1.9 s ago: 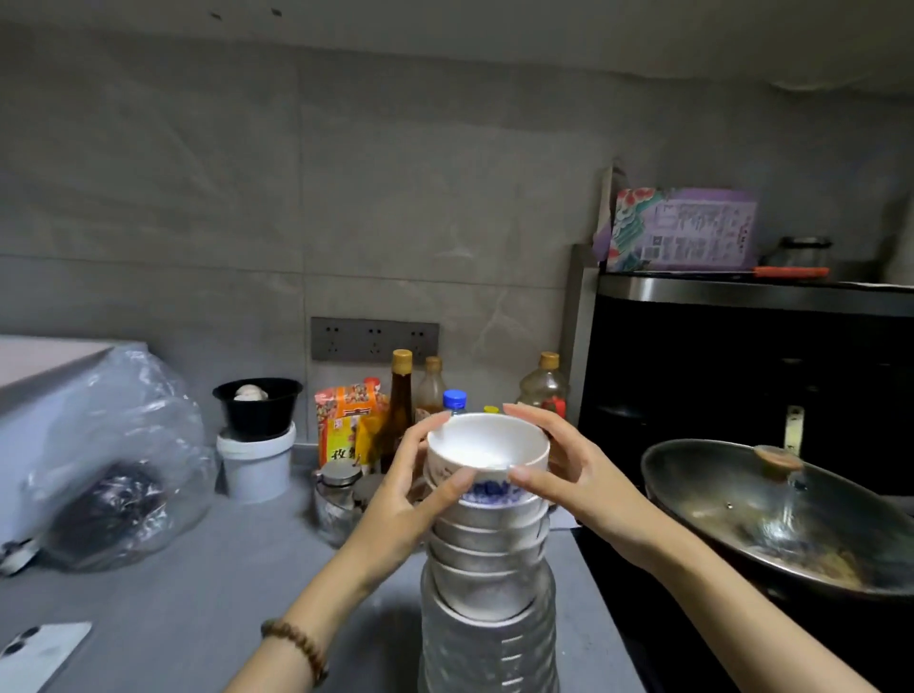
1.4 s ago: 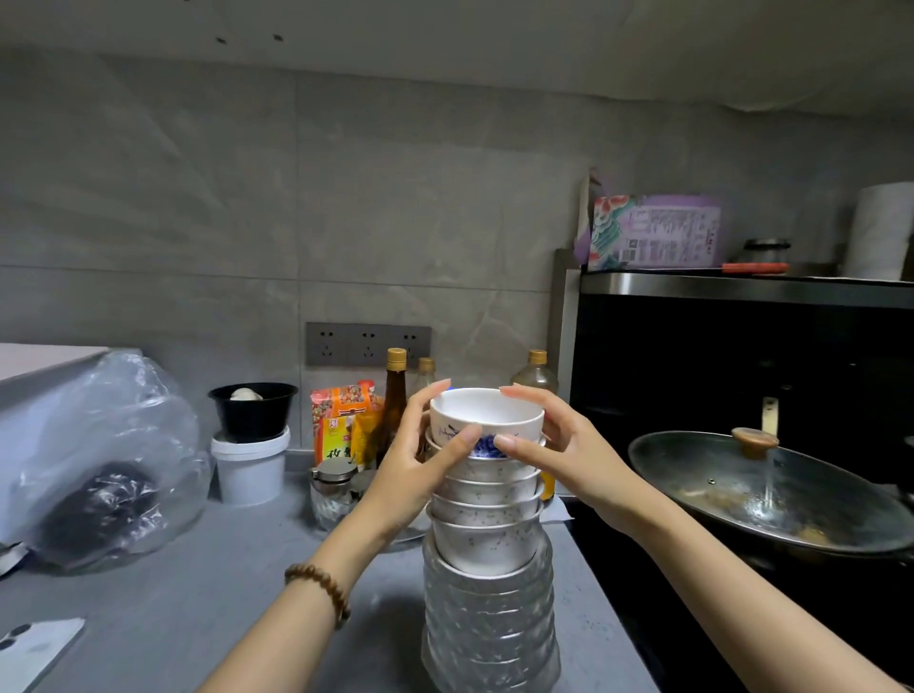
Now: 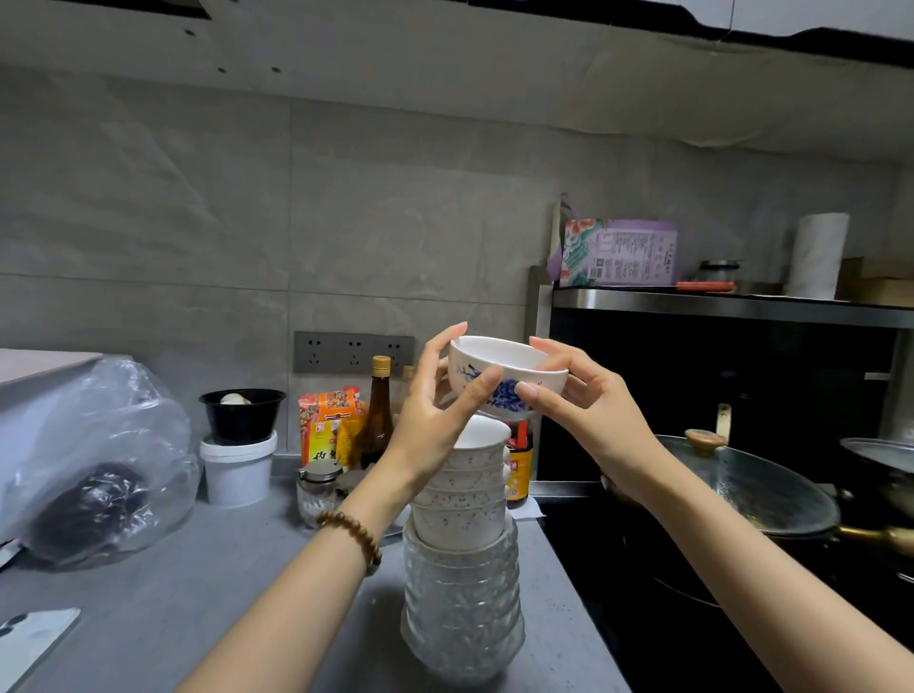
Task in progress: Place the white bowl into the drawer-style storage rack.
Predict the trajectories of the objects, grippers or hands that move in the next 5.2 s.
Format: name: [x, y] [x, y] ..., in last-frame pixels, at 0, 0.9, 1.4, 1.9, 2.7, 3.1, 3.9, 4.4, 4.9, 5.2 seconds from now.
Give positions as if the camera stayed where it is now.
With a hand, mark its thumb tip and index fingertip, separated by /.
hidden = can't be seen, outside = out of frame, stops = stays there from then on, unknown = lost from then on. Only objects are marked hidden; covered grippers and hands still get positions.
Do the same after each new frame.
white bowl with blue floral pattern: [507, 377] outside outside outside outside outside stops
white ceramic bowl: [467, 444] [467, 444] [467, 444] [467, 444] [467, 444] [467, 444] [467, 444] [457, 439] [458, 439] [457, 424]
left hand: [498, 370]/[469, 319] outside outside outside outside outside [575, 427]/[537, 354] [462, 441]/[440, 396] [460, 447]/[442, 406] [460, 424]/[441, 390]
right hand: [520, 389]/[521, 379] outside outside outside outside outside [623, 460]/[618, 401] [483, 449]/[484, 410] [475, 448]/[477, 422] [475, 431]/[475, 407]

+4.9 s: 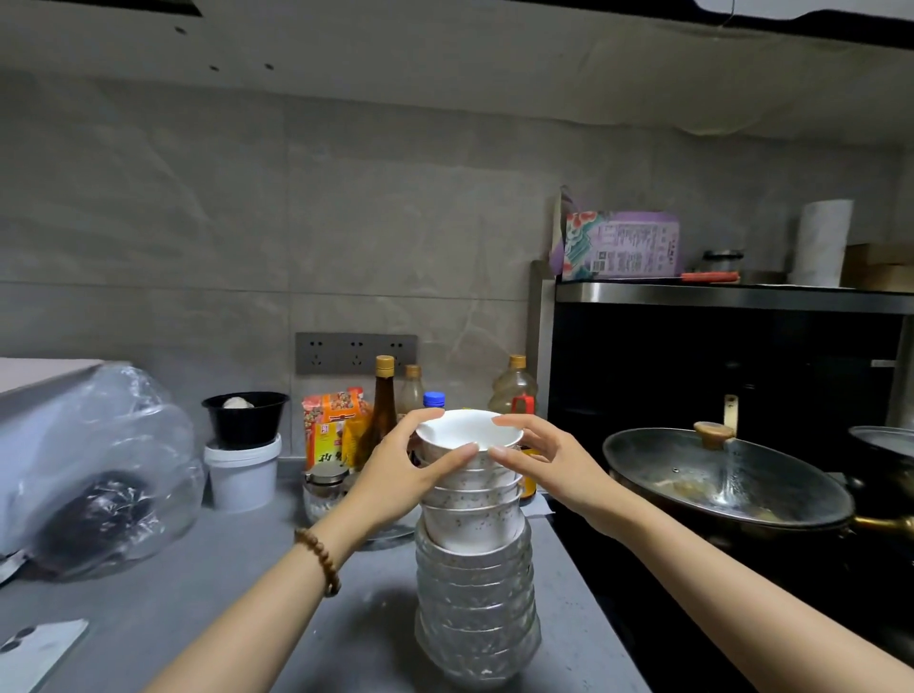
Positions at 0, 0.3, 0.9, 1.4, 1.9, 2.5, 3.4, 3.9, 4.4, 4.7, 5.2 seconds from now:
white ceramic bowl: [468, 439] [468, 424] [756, 504] outside outside outside outside outside stops
left hand: [472, 447]/[450, 406] [471, 424]/[449, 390] [738, 455]/[683, 461] outside outside outside outside outside [785, 565]/[735, 476] [578, 486]/[552, 420] [453, 479]/[443, 434]
right hand: [485, 448]/[486, 421] [486, 430]/[484, 406] [781, 480]/[769, 490] outside outside outside outside outside [822, 589]/[811, 507] [635, 522]/[633, 447] [497, 474]/[494, 429]

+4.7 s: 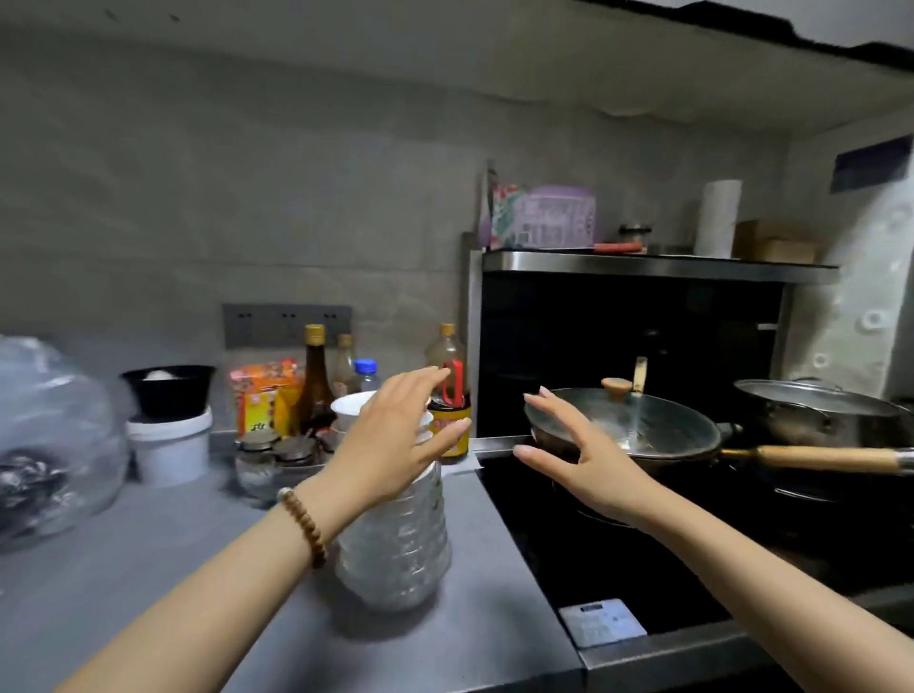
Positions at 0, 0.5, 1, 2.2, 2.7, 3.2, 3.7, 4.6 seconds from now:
white ceramic bowl: [357, 410] [387, 412] [383, 412] [835, 621] outside outside outside outside
left hand: [467, 419]/[450, 366] [360, 423]/[357, 387] [363, 412]/[364, 421] [794, 551]/[772, 557] outside outside outside outside
right hand: [514, 447]/[520, 387] [401, 417]/[400, 377] [389, 416]/[394, 419] [856, 588]/[839, 598] outside outside outside outside

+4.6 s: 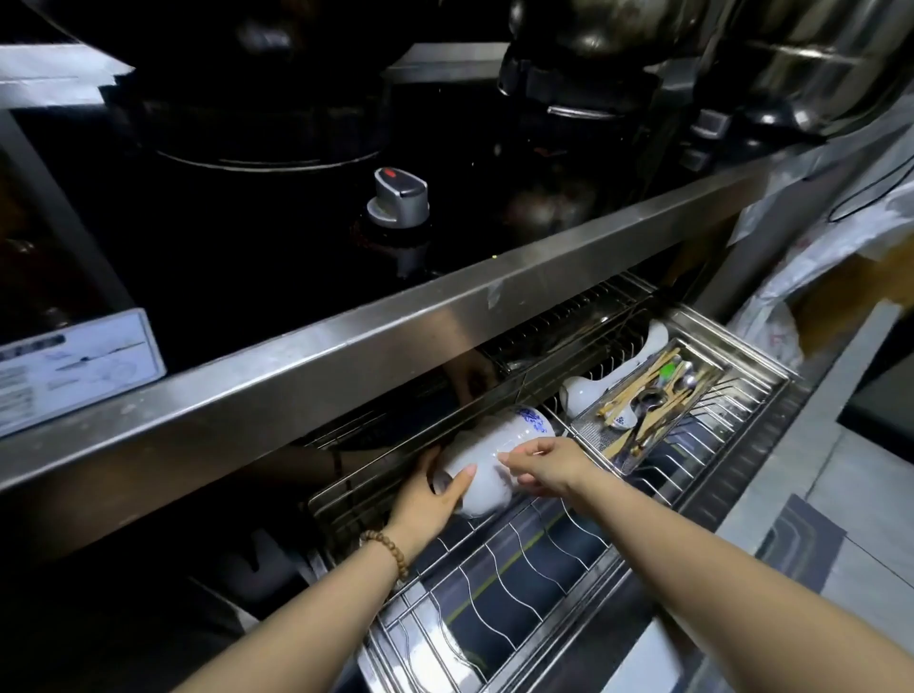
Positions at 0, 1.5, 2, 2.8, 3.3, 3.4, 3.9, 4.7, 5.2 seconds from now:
white ceramic bowl: hidden hidden hidden hidden hidden hidden [510, 564] [439, 504] [445, 501]

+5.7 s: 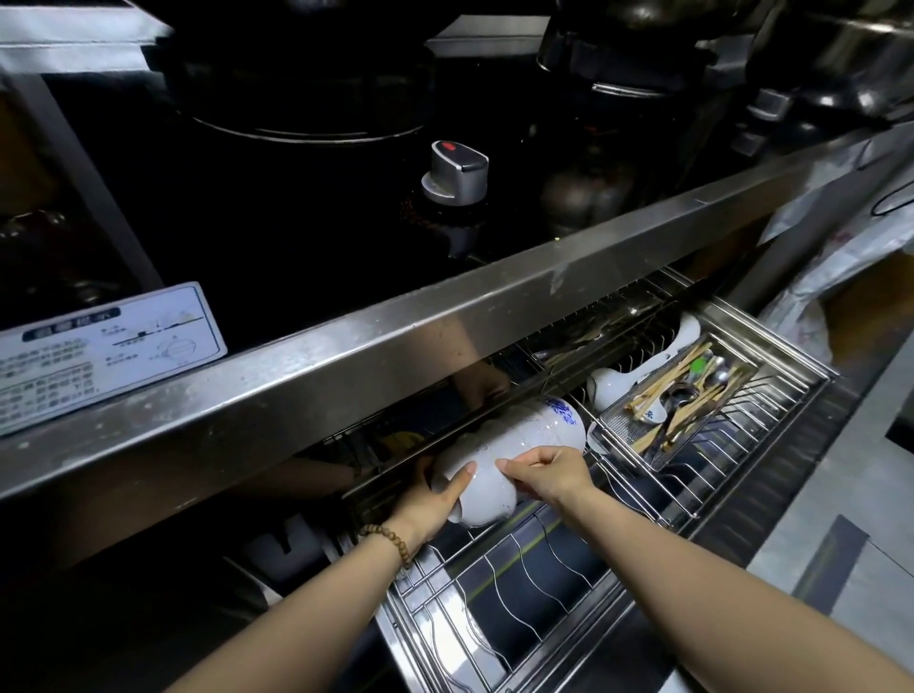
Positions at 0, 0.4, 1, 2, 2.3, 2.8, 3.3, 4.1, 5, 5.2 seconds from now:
white ceramic bowl: [477, 483] [475, 476] [485, 454] stops
white ceramic bowl: hidden hidden hidden hidden hidden hidden hidden [541, 615] [456, 502] [452, 502]
left hand: [472, 464]/[437, 459] [475, 472]/[437, 461] [753, 361]/[693, 213] unknown
right hand: [494, 467]/[511, 472] [506, 454]/[514, 455] [777, 368]/[762, 263] unknown

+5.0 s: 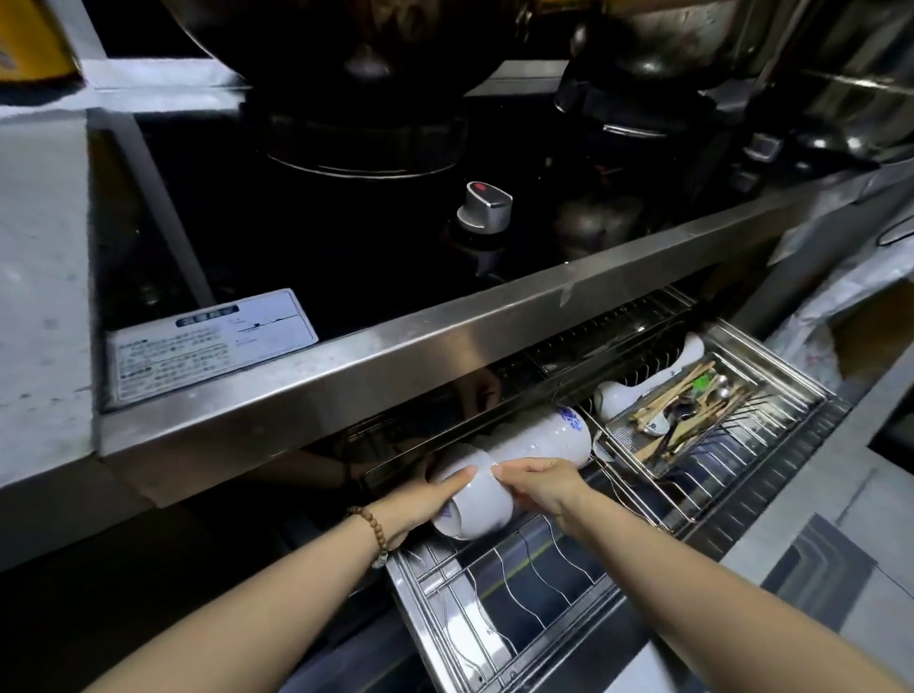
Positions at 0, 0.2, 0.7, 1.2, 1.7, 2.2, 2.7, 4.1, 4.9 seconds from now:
white ceramic bowl: [471, 494] [468, 495] [467, 495] [467, 498] [462, 517] stops
left hand: [475, 465]/[434, 450] [472, 470]/[439, 452] [471, 476]/[436, 458] [470, 482]/[429, 458] [540, 443]/[509, 403] unknown
right hand: [492, 474]/[492, 474] [487, 480]/[491, 478] [486, 483]/[503, 490] [487, 485]/[504, 492] [647, 442]/[641, 401] unknown

